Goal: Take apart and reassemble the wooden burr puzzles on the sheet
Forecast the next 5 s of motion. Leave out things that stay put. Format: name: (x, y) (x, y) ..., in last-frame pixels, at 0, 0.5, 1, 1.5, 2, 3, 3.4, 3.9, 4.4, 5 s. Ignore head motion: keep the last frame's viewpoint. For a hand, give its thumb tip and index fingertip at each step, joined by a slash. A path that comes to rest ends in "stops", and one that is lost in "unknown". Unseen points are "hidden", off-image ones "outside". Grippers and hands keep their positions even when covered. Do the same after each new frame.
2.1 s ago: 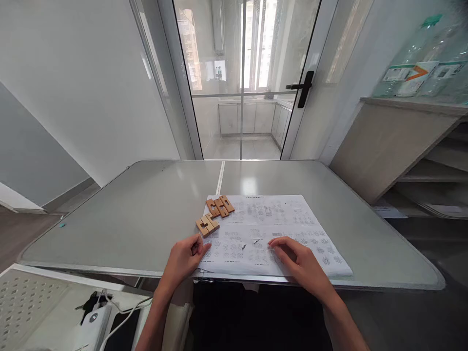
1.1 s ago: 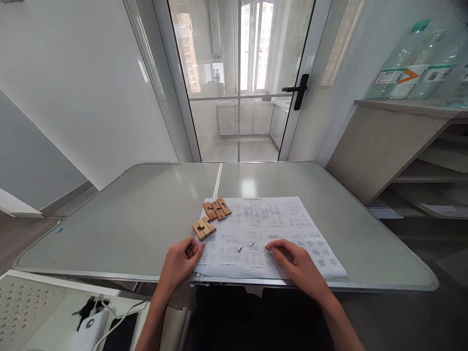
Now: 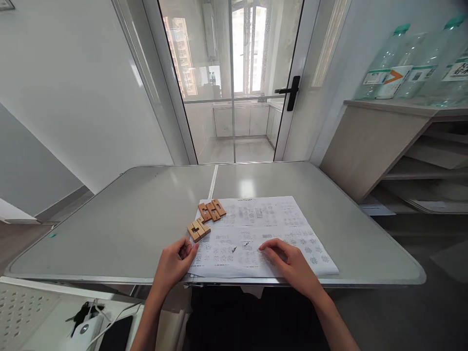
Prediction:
dark wooden puzzle piece with C-shaped notch: (204, 212) (204, 212) (204, 212) (204, 212) (204, 212) (204, 207) (215, 205) (241, 217) (248, 235) (250, 227)
dark wooden puzzle piece with T-shaped notch: (213, 211) (213, 211) (213, 211) (213, 211) (213, 211) (212, 210) (224, 207) (249, 219) (257, 237) (257, 237)
dark wooden puzzle piece with closed slot: (219, 208) (219, 208) (219, 208) (219, 208) (219, 208) (219, 208) (232, 205) (258, 220) (267, 233) (269, 237)
left hand: (199, 246)/(187, 257) (197, 245)/(186, 257) (194, 247)/(186, 257) (193, 249)/(186, 258) (195, 245)/(185, 258) (222, 220)/(206, 206) (230, 216)/(225, 202) (253, 234)/(260, 217) (250, 252)/(252, 225) (242, 243)/(250, 231)
right hand: (266, 248)/(262, 253) (266, 248)/(262, 253) (265, 248)/(262, 253) (265, 248)/(262, 254) (266, 249)/(262, 254) (266, 247)/(263, 253) (266, 246)/(263, 253) (266, 244)/(263, 250) (269, 244)/(266, 227) (266, 247)/(268, 226)

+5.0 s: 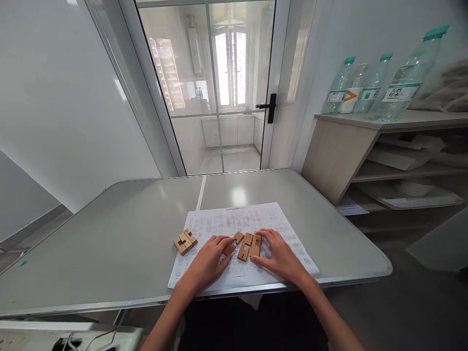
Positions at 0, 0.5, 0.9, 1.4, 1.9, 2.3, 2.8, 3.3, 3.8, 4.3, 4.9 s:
dark wooden puzzle piece with T-shaped notch: (246, 247) (247, 244) (252, 241) (252, 241) (249, 245) (248, 244) (248, 244) (248, 245) (249, 248) (250, 249) (261, 258)
dark wooden puzzle piece with closed slot: (256, 246) (257, 245) (263, 237) (264, 234) (261, 240) (259, 242) (259, 243) (259, 245) (261, 248) (260, 248) (253, 259)
left hand: (230, 254)/(238, 241) (249, 252)/(243, 251) (251, 248)/(249, 250) (238, 238)/(239, 250) (236, 240)/(238, 252) (234, 239)/(237, 250) (235, 240)/(236, 251) (235, 241)/(236, 251) (237, 243)/(240, 254) (238, 244)/(244, 256) (251, 252)/(251, 267)
right hand: (254, 256)/(255, 235) (254, 254)/(258, 235) (260, 243)/(266, 230) (264, 246)/(267, 228) (260, 257)/(265, 230) (259, 262)/(263, 232) (259, 263)/(261, 233) (259, 265)/(261, 233) (262, 268)/(263, 237) (262, 269)/(262, 238) (255, 282)/(253, 239)

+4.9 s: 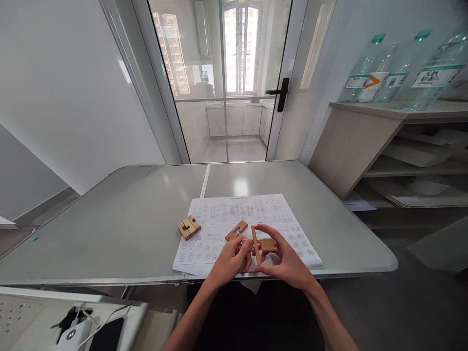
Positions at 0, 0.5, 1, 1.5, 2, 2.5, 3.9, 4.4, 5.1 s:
dark wooden puzzle piece with C-shaped notch: (236, 231) (236, 231) (236, 231) (236, 231) (236, 231) (236, 231) (236, 231) (239, 229) (236, 218)
dark wooden puzzle piece with T-shaped notch: (263, 246) (266, 249) (267, 249) (267, 248) (266, 247) (265, 247) (262, 246) (259, 239) (261, 233)
dark wooden puzzle piece with closed slot: (256, 246) (258, 251) (260, 249) (265, 249) (265, 250) (265, 250) (264, 246) (266, 240) (269, 235)
left hand: (254, 239)/(253, 254) (256, 244)/(253, 259) (256, 243)/(253, 258) (256, 242)/(251, 257) (255, 242)/(250, 259) (254, 242)/(251, 259) (252, 241)/(249, 256) (237, 228)/(235, 234) (230, 231)/(235, 237)
right hand: (256, 268)/(256, 227) (257, 277)/(259, 225) (257, 273)/(257, 230) (261, 269)/(260, 231) (262, 268)/(257, 233) (261, 268)/(258, 232) (268, 240)/(263, 236) (274, 233)/(267, 230) (277, 230)/(271, 225)

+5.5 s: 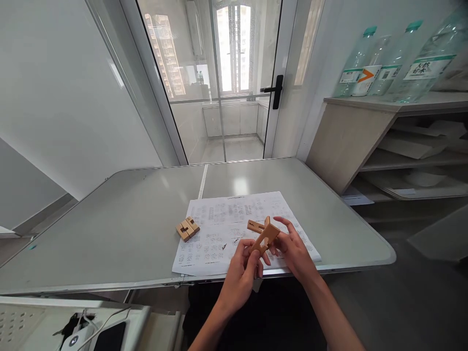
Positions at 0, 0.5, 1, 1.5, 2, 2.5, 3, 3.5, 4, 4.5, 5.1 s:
dark wooden puzzle piece with C-shaped notch: (265, 239) (270, 242) (271, 241) (270, 240) (270, 239) (269, 239) (268, 238) (268, 237) (272, 243) (272, 246) (279, 268)
dark wooden puzzle piece with T-shaped notch: (258, 228) (261, 225) (263, 222) (263, 221) (263, 220) (263, 220) (262, 222) (260, 226) (262, 230) (264, 236) (265, 251)
dark wooden puzzle piece with closed slot: (268, 226) (269, 228) (271, 229) (271, 227) (271, 226) (270, 226) (270, 225) (268, 232) (271, 242) (272, 248) (275, 271)
left hand: (259, 249)/(262, 251) (261, 248)/(264, 251) (262, 248)/(265, 249) (262, 247)/(265, 249) (261, 245)/(263, 248) (262, 245)/(264, 248) (262, 244)/(263, 247) (262, 242)/(262, 246) (262, 249)/(262, 254) (264, 251)/(265, 258) (265, 274)/(263, 279)
right hand: (276, 229)/(274, 219) (277, 229)/(271, 217) (278, 230)/(271, 218) (278, 230)/(270, 219) (277, 233)/(271, 218) (278, 231)/(271, 218) (277, 232)/(271, 220) (276, 234)/(270, 221) (278, 244)/(269, 231) (281, 250)/(273, 230) (286, 275)/(271, 236)

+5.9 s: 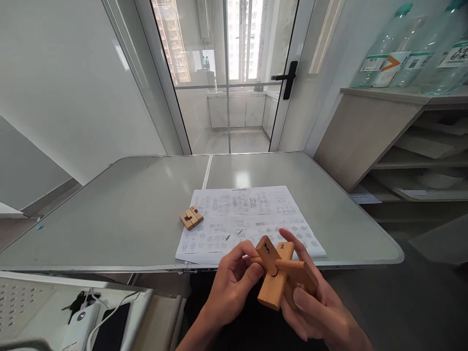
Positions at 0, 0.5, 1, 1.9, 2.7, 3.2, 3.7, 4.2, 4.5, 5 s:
dark wooden puzzle piece with C-shaped notch: (292, 273) (283, 238) (288, 194) (282, 187) stops
dark wooden puzzle piece with T-shaped notch: (270, 256) (275, 241) (287, 193) (281, 187) stops
dark wooden puzzle piece with closed slot: (276, 278) (272, 248) (286, 197) (281, 189) stops
light wooden notched bar: (186, 220) (186, 220) (186, 220) (184, 222) (214, 228) (248, 243) (243, 241) (239, 236) (240, 236) (243, 241)
light wooden notched bar: (192, 217) (192, 217) (192, 217) (189, 219) (220, 226) (258, 243) (254, 241) stops
light wooden notched bar: (197, 214) (197, 214) (197, 214) (196, 216) (227, 225) (262, 241) (262, 242) (262, 241) (266, 235) (244, 241)
left hand: (261, 263)/(261, 264) (253, 249)/(254, 243) (211, 240)/(213, 241) (199, 224)/(182, 208) (229, 235)/(216, 205) (262, 257)/(258, 222) (254, 255)/(245, 229) (244, 249)/(237, 221) (245, 250)/(238, 222) (249, 259)/(242, 228)
right hand: (290, 286)/(281, 234) (289, 253)/(283, 226) (290, 196)/(300, 183) (269, 231)/(272, 219) (269, 232)/(266, 228) (269, 232)/(265, 233) (269, 232)/(264, 235) (260, 253)/(264, 251) (267, 243)/(266, 240) (256, 248)/(249, 241)

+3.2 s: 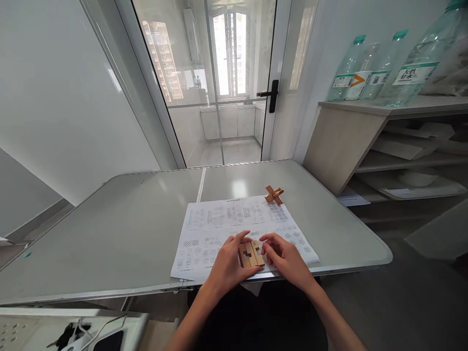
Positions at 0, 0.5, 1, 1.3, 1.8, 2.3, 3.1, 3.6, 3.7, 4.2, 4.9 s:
light wooden notched bar: (244, 255) (238, 253) (234, 249) (234, 249) (237, 254) (237, 260) (234, 258) (234, 257) (233, 255) (227, 253) (229, 252)
light wooden notched bar: (258, 253) (258, 253) (257, 253) (261, 246) (238, 254) (235, 253) (235, 251) (233, 249) (232, 248) (225, 246) (228, 245)
left hand: (259, 268)/(253, 233) (250, 267)/(241, 241) (240, 262)/(232, 233) (241, 263)/(233, 234) (245, 272)/(237, 241) (244, 279)/(237, 246) (243, 274)/(236, 248) (243, 272)/(234, 245) (243, 270)/(232, 242) (237, 267)/(223, 240) (239, 266)/(226, 239)
right hand: (263, 242)/(260, 244) (263, 242)/(260, 246) (256, 264)/(260, 262) (262, 254)/(262, 251) (251, 260)/(244, 253) (251, 257)/(241, 252) (252, 258)/(248, 245) (253, 260)/(256, 261) (253, 260)/(255, 263) (261, 244)/(258, 254) (245, 240)/(241, 249)

